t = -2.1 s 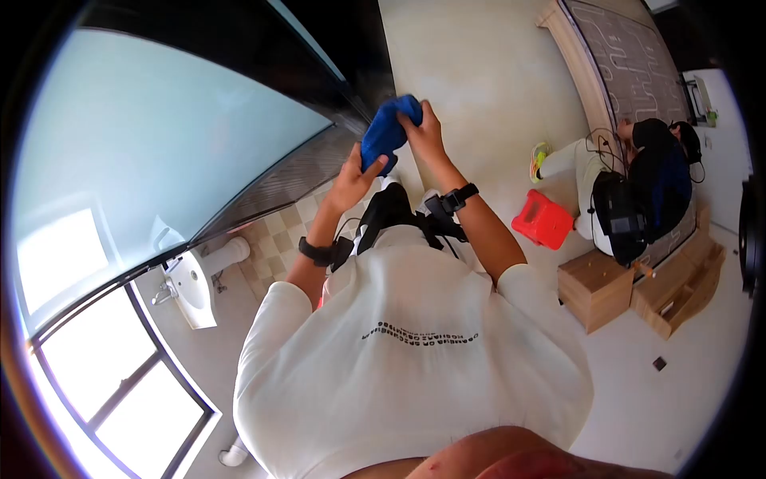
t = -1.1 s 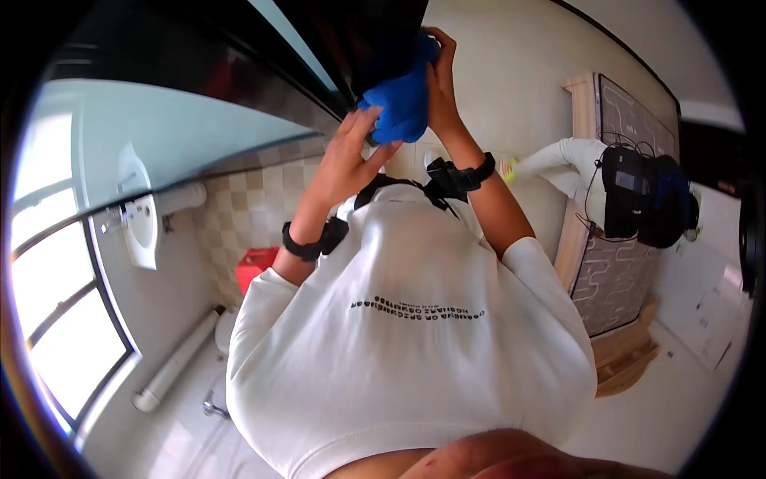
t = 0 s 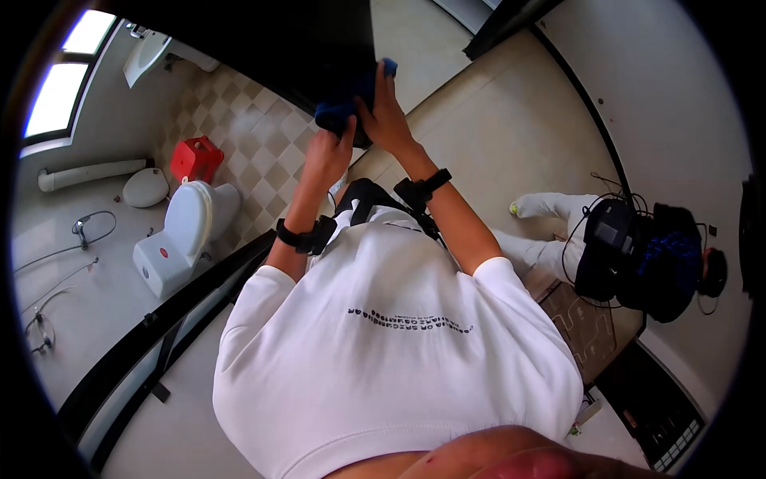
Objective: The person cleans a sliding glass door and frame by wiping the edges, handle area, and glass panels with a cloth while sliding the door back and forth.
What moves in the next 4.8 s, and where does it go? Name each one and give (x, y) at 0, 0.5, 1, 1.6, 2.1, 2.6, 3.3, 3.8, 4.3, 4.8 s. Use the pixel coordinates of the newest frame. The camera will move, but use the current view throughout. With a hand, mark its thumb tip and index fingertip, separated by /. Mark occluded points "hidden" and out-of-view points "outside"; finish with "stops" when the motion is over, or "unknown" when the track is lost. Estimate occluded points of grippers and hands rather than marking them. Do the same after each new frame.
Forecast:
blue and grey cleaning cloth: (351, 102) (344, 102) (291, 139) outside hidden outside (589, 5) (578, 1) (570, 8) outside
left hand: (354, 111)/(345, 101) (359, 128)/(355, 121) (333, 151)/(334, 136) (166, 52)/(139, 20) unknown
right hand: (351, 88)/(381, 49) (333, 115)/(335, 86) (302, 152)/(287, 129) outside unknown

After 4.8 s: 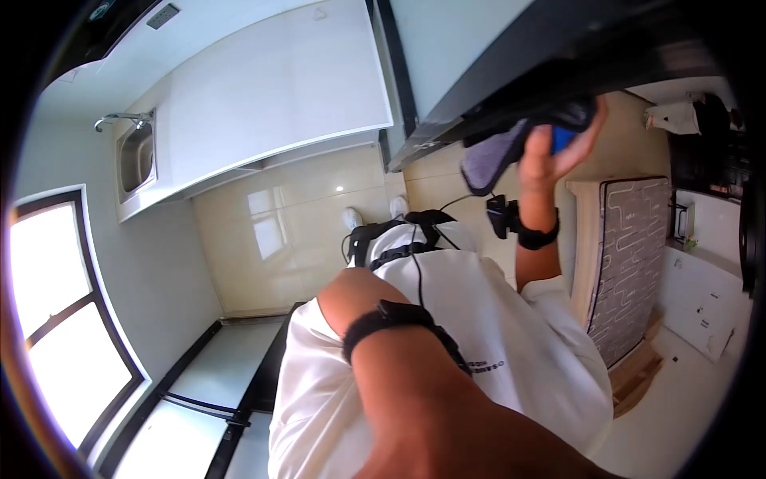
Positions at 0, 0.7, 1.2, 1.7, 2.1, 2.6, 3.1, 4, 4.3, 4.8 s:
blue and grey cleaning cloth: (527, 141) (516, 134) (515, 133) (490, 162) (463, 151) (678, 241) (699, 191) (474, 100) (524, 27) (453, 104)
right hand: (511, 117)/(565, 72) (503, 117)/(547, 71) (490, 110)/(543, 66) (474, 117)/(519, 78) (483, 108)/(545, 73) unknown

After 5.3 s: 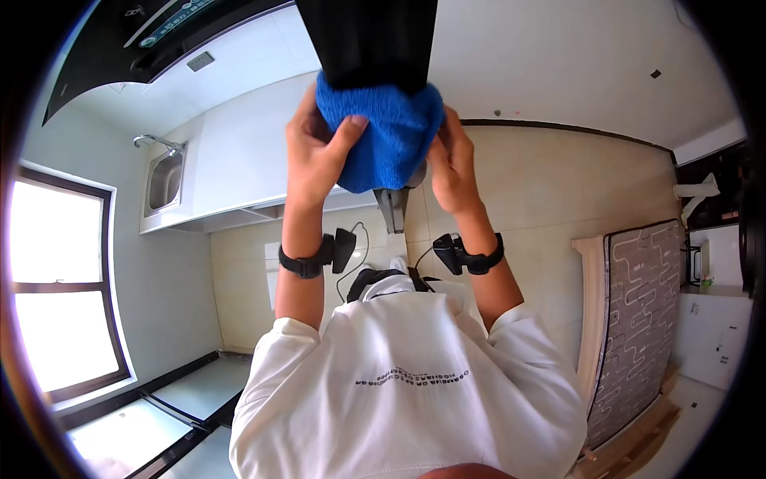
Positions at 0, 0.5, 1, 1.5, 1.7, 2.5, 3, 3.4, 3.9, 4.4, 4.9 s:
blue and grey cleaning cloth: (378, 132) (380, 146) (383, 160) (388, 178) (381, 156) (387, 182) (388, 185) (384, 197) (367, 201) (369, 202) (361, 201)
left hand: (361, 122)/(348, 85) (331, 95)/(315, 63) (366, 156)/(354, 122) (356, 166)/(335, 151) (355, 141)/(323, 125) (362, 186)/(349, 168) (376, 192)/(369, 172) (371, 197)/(368, 180) (361, 182)/(360, 170) (368, 187)/(374, 176) (365, 187)/(376, 179)
right hand: (420, 136)/(420, 102) (412, 145)/(432, 71) (399, 177)/(407, 126) (400, 186)/(418, 135) (390, 161)/(407, 122) (393, 169)/(406, 140) (394, 179)/(405, 156) (397, 188)/(412, 171) (369, 204)/(399, 192) (371, 205)/(402, 195) (352, 210)/(373, 197)

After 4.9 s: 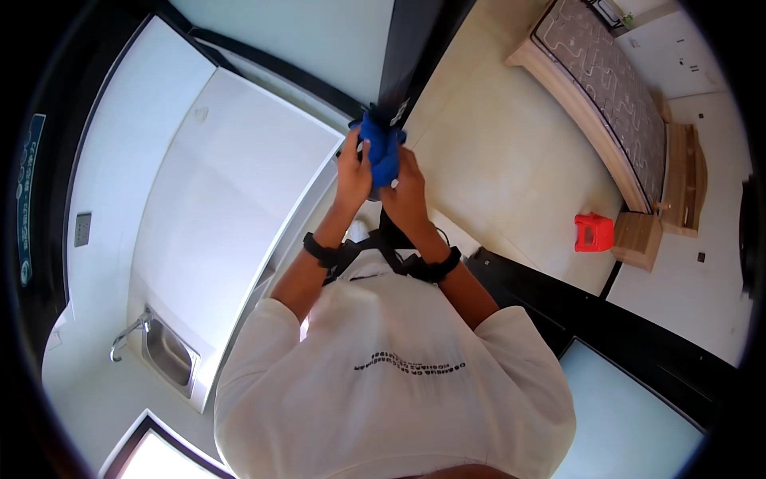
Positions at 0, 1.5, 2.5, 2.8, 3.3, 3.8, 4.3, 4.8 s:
blue and grey cleaning cloth: (379, 150) (335, 132) (334, 89) (316, 83) (316, 92) (291, 82) (283, 74) (311, 85)
left hand: (369, 134)/(369, 117) (314, 104)/(314, 73) (289, 104)/(290, 76) (284, 97)/(290, 58) (292, 100)/(295, 77) (269, 77)/(262, 67) (267, 77)/(269, 57) (298, 104)/(305, 79)
right hand: (382, 166)/(392, 132) (341, 188)/(350, 165) (311, 110)/(311, 94) (297, 100)/(292, 85) (300, 111)/(294, 93) (306, 115)/(293, 87) (293, 98)/(277, 79) (307, 107)/(302, 83)

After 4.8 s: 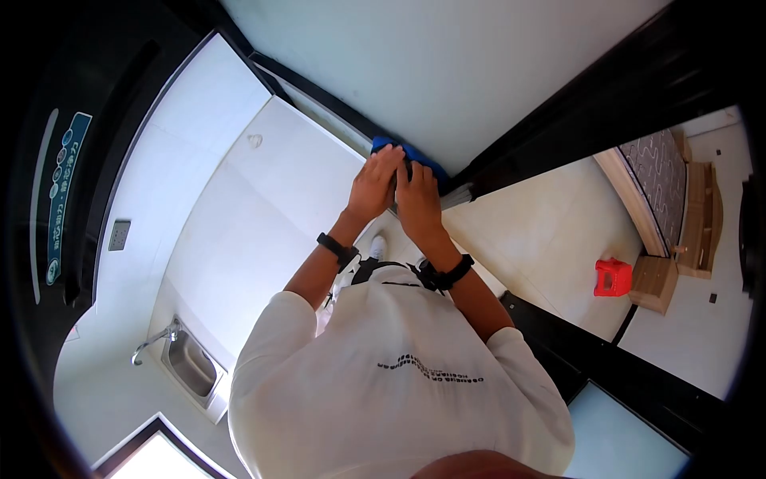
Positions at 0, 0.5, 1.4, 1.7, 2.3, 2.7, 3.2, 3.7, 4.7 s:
blue and grey cleaning cloth: (407, 157) (390, 150) (413, 176) (426, 215) (415, 217) (411, 226) (369, 153) (310, 99) (324, 126)
left hand: (389, 173)/(401, 149) (379, 154)/(386, 134) (384, 167)/(393, 139) (401, 189)/(412, 159) (389, 181)/(403, 151) (407, 176)/(410, 156) (361, 151)/(361, 119) (308, 94)/(300, 75) (313, 99)/(303, 76)
right hand: (403, 180)/(400, 155) (389, 177)/(379, 154) (421, 221)/(404, 200) (445, 230)/(441, 206) (418, 232)/(418, 211) (417, 216)/(413, 201) (375, 155)/(374, 164) (318, 112)/(325, 123) (333, 148)/(335, 160)

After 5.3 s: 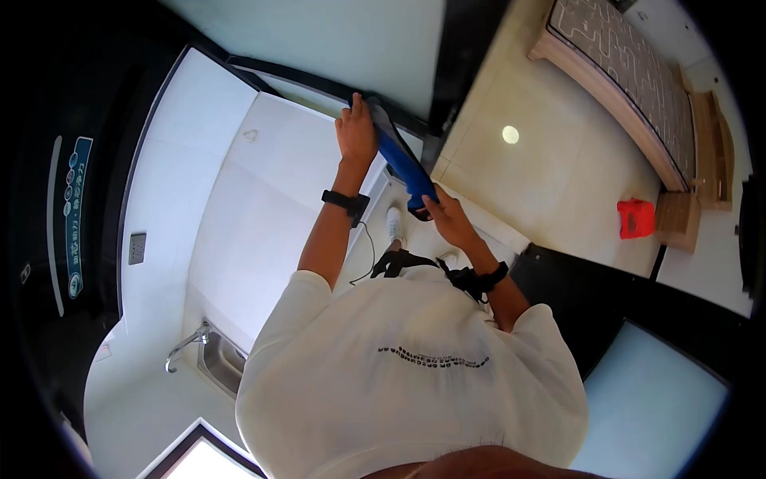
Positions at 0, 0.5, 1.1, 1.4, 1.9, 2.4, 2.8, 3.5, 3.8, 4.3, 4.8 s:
blue and grey cleaning cloth: (400, 158) (549, 256) (573, 329) (576, 335) (573, 336) (540, 380) (515, 418) (553, 388) (518, 424) (532, 395) (533, 397)
left hand: (367, 125)/(365, 101) (522, 251)/(519, 241) (619, 305)/(613, 296) (613, 309)/(609, 302) (616, 309)/(609, 306) (559, 378)/(551, 373) (512, 407)/(500, 400) (562, 383)/(565, 383) (520, 424)/(526, 431) (543, 374)/(547, 370) (543, 393)/(535, 387)
right hand: (428, 194)/(427, 182) (540, 284)/(556, 276) (571, 352)/(562, 352) (570, 356)/(566, 351) (565, 358)/(569, 354) (545, 395)/(537, 394) (520, 427)/(516, 428) (542, 395)/(530, 399) (511, 419)/(505, 423) (533, 398)/(524, 402) (534, 413)/(521, 417)

